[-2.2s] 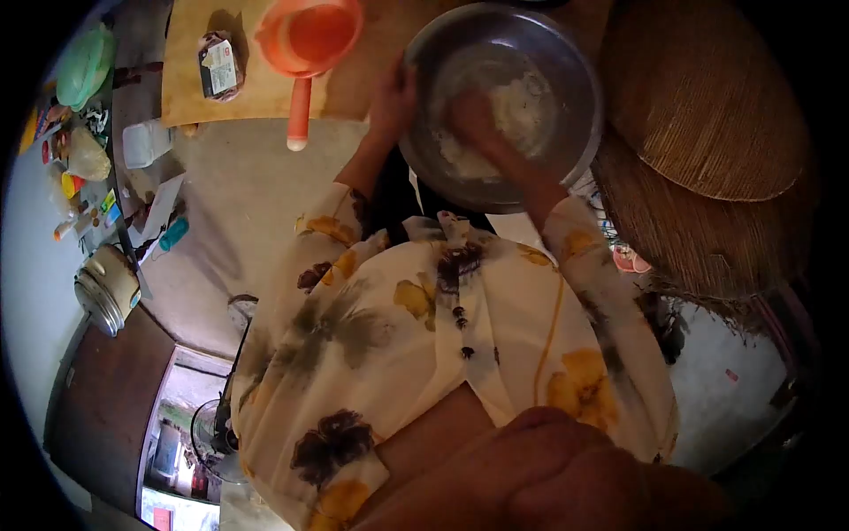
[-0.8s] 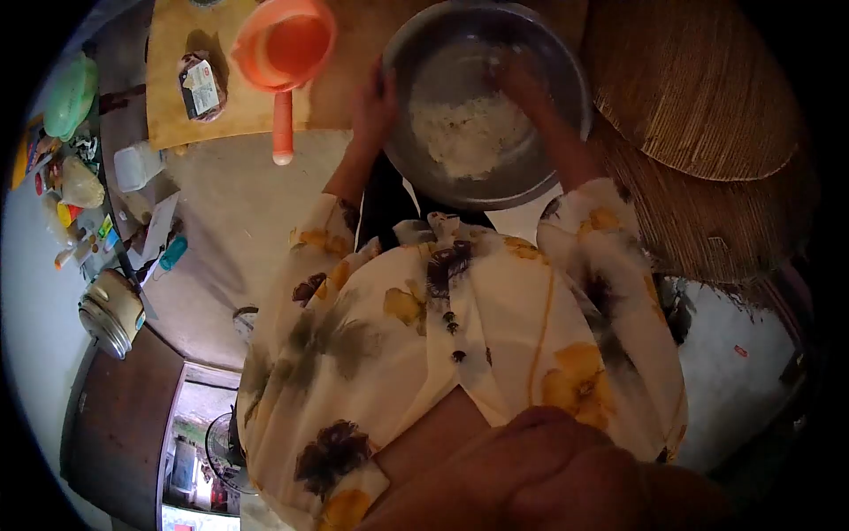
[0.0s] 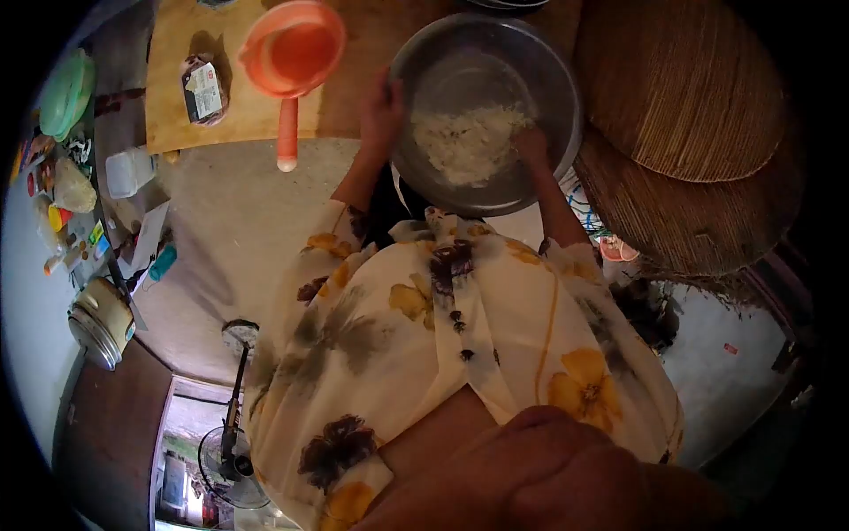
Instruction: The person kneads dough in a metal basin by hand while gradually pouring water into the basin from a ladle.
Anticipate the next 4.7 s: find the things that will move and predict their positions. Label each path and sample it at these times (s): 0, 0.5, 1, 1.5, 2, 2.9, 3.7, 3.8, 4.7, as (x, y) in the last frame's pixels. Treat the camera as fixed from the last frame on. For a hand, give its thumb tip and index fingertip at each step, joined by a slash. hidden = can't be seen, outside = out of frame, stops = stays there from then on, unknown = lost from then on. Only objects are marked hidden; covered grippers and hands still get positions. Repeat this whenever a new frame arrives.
orange plastic water ladle: (293, 56) (293, 56) (293, 56) (293, 56) (293, 56) (293, 56) (346, 74) (374, 90) (362, 77)
crumbly flour dough: (470, 141) (453, 127) (440, 124) (437, 109) (428, 109) (439, 107) (449, 104) (453, 108) (462, 95)
left hand: (399, 83)/(392, 69) (404, 84)/(394, 66) (399, 84)/(389, 72) (403, 71)/(393, 54) (411, 64)/(403, 46) (351, 122)/(330, 99) (313, 167)/(299, 148) (332, 180)/(319, 145) (331, 163)/(318, 140)
right hand: (513, 130)/(519, 131) (485, 119)/(488, 115) (455, 135)/(459, 135) (424, 117)/(429, 95) (411, 103)/(423, 81) (443, 88)/(451, 73) (466, 134)/(470, 103) (469, 130)/(476, 103) (429, 123)/(420, 104)

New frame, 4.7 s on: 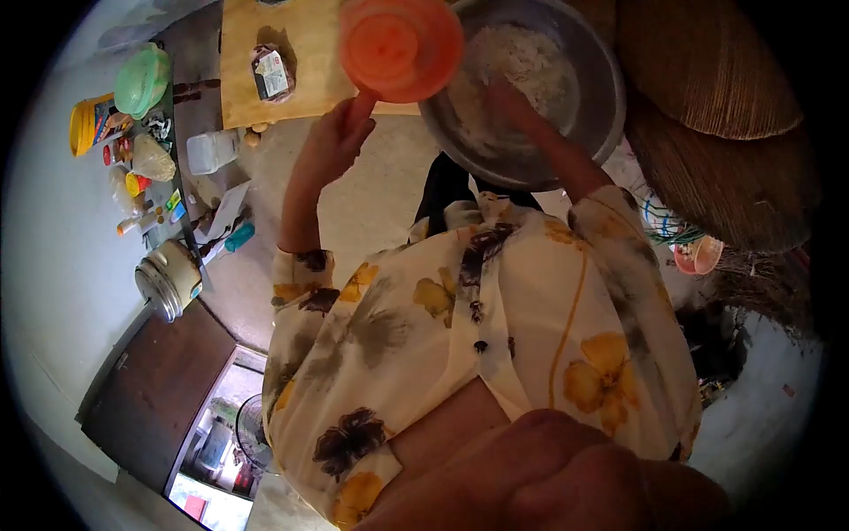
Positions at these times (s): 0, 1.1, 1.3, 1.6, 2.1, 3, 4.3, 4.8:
orange plastic water ladle: (399, 50) (396, 50) (397, 52) (407, 57) (424, 79) (409, 62) (412, 52) (417, 53)
left hand: (371, 123)/(362, 106) (370, 117)/(365, 103) (370, 118)/(363, 101) (368, 122)/(360, 99) (369, 144)/(366, 120) (374, 136)/(375, 123) (381, 125)/(380, 109) (384, 126)/(383, 113)
right hand: (485, 102)/(474, 84) (487, 118)/(478, 108) (499, 152)/(489, 145) (484, 136)/(486, 123) (512, 147)/(514, 142) (494, 97)/(484, 84) (512, 134)/(497, 112) (504, 137)/(488, 116)

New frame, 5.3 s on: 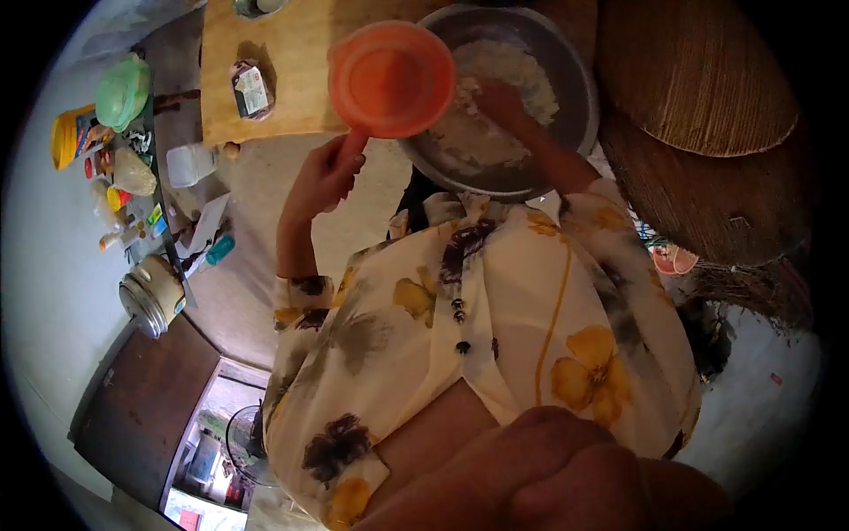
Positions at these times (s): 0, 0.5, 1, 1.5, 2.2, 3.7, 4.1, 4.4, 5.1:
orange plastic water ladle: (390, 81) (384, 85) (401, 90) (396, 91) (387, 93) (203, 112) stops
crumbly flour dough: (504, 93) (494, 93) (501, 100) (507, 96) (501, 97) (488, 104) (504, 99) (505, 106) (510, 104)
left hand: (362, 159)/(361, 142) (356, 163)/(354, 145) (354, 162)/(349, 135) (350, 166)/(341, 140) (347, 170)/(338, 143) (220, 136)/(226, 142) (403, 96)/(386, 85) (400, 91)/(388, 77) (399, 84)/(389, 67)
right hand: (469, 100)/(475, 87) (472, 122)/(467, 106) (489, 165)/(479, 149) (494, 154)/(493, 145) (494, 157)/(493, 147) (488, 109)/(484, 94) (451, 80)/(456, 70) (489, 163)/(482, 151) (421, 112)/(422, 99)

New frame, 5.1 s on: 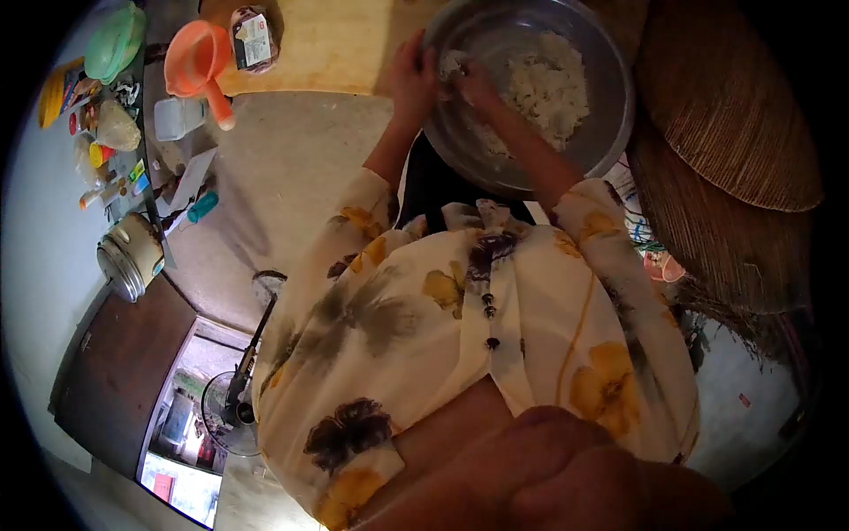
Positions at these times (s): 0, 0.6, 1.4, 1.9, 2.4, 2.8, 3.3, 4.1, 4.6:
crumbly flour dough: (544, 93) (543, 93) (546, 96) (531, 117) (508, 108) (512, 118) (519, 128) (491, 88) (476, 101)
right hand: (446, 84)/(448, 70) (469, 52)/(466, 46) (455, 58)/(458, 54) (551, 102)/(554, 90) (535, 82)/(531, 83) (529, 55)/(527, 52) (550, 89)/(553, 70) (522, 104)/(521, 104) (461, 131)/(464, 102)

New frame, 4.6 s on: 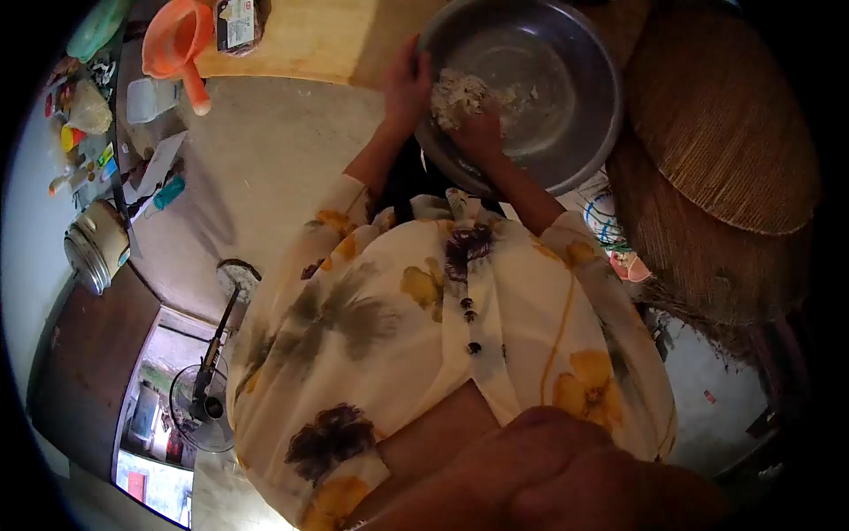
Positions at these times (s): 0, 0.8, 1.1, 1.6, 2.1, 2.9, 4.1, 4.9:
crumbly flour dough: (460, 98) (472, 102) (465, 85) (482, 84) (483, 85) (467, 80) (499, 91) (501, 104)
right hand: (442, 128)/(448, 99) (467, 141)/(468, 117) (449, 95)/(448, 72) (509, 99)/(516, 73) (491, 68)/(504, 62) (445, 64)/(459, 48) (523, 52)/(539, 41) (486, 79)/(491, 62)

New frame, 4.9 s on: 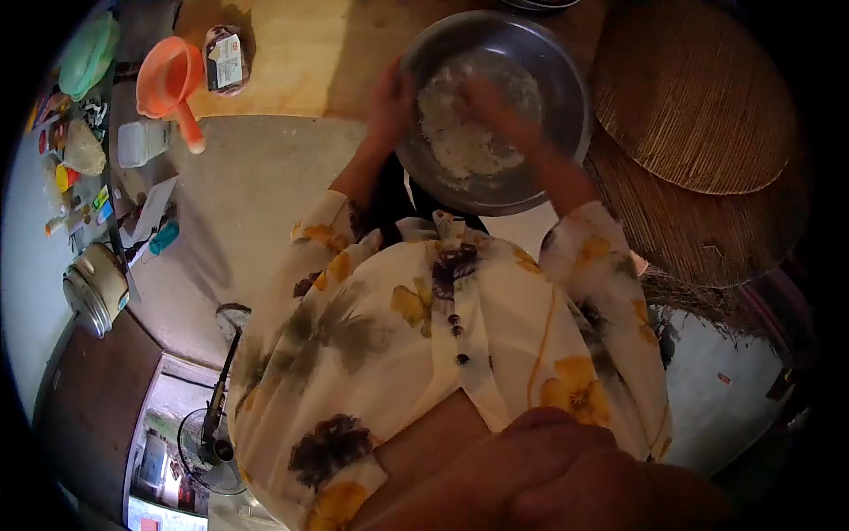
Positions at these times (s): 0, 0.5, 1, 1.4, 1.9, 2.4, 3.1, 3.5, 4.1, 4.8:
orange plastic water ladle: (170, 80) (170, 80) (170, 80) (170, 80) (170, 80) (170, 80) (170, 80) (170, 80) (170, 79) (208, 55)
crumbly flour dough: (475, 122) (452, 121) (448, 104) (435, 114) (449, 100) (456, 102) (463, 101) (463, 88) (462, 87) (471, 87)
left hand: (408, 75)/(402, 58) (404, 79)/(395, 62) (404, 76)/(398, 60) (403, 77)/(396, 62) (402, 77)/(389, 59) (407, 76)/(397, 61) (408, 79)/(398, 62) (408, 77)/(402, 63) (186, 105)/(175, 124) (197, 139)/(206, 139)
right hand: (458, 100)/(461, 83) (473, 146)/(479, 142) (496, 107)/(495, 104) (421, 127)/(422, 103) (454, 76)/(465, 75) (457, 103)/(461, 80) (437, 100)/(434, 82) (424, 134)/(431, 114) (447, 113)/(449, 99) (463, 104)/(468, 97)

